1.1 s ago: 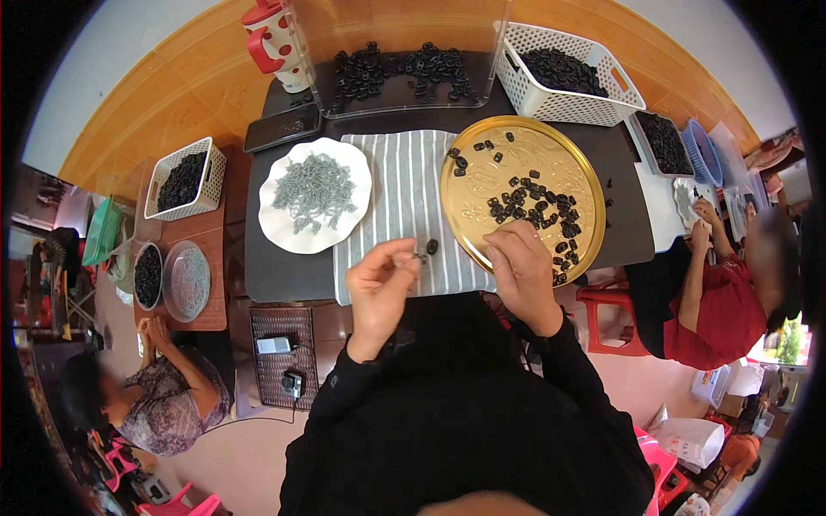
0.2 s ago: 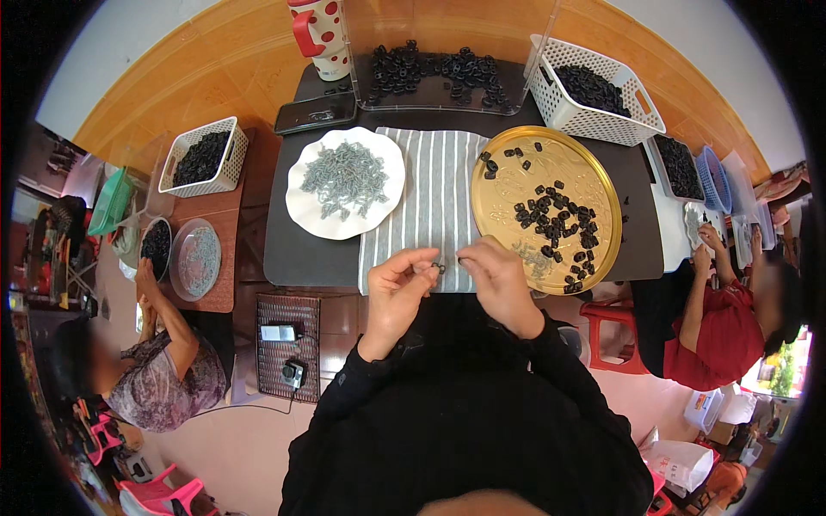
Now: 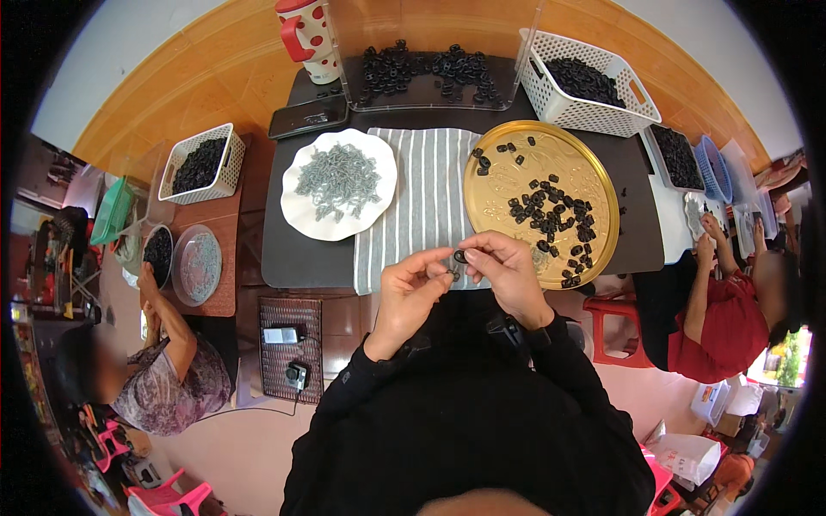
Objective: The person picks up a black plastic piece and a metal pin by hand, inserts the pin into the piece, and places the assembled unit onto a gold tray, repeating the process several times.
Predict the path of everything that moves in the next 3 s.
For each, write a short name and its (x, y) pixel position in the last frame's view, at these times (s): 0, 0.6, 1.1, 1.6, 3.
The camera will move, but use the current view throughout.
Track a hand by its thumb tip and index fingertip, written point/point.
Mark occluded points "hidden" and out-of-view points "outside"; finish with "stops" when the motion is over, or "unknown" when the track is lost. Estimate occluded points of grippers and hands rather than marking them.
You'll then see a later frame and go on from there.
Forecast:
right hand: (469, 254)/(459, 249) (470, 259)/(463, 257) (468, 278)/(464, 256) (473, 280)/(471, 257) (541, 216)/(544, 207)

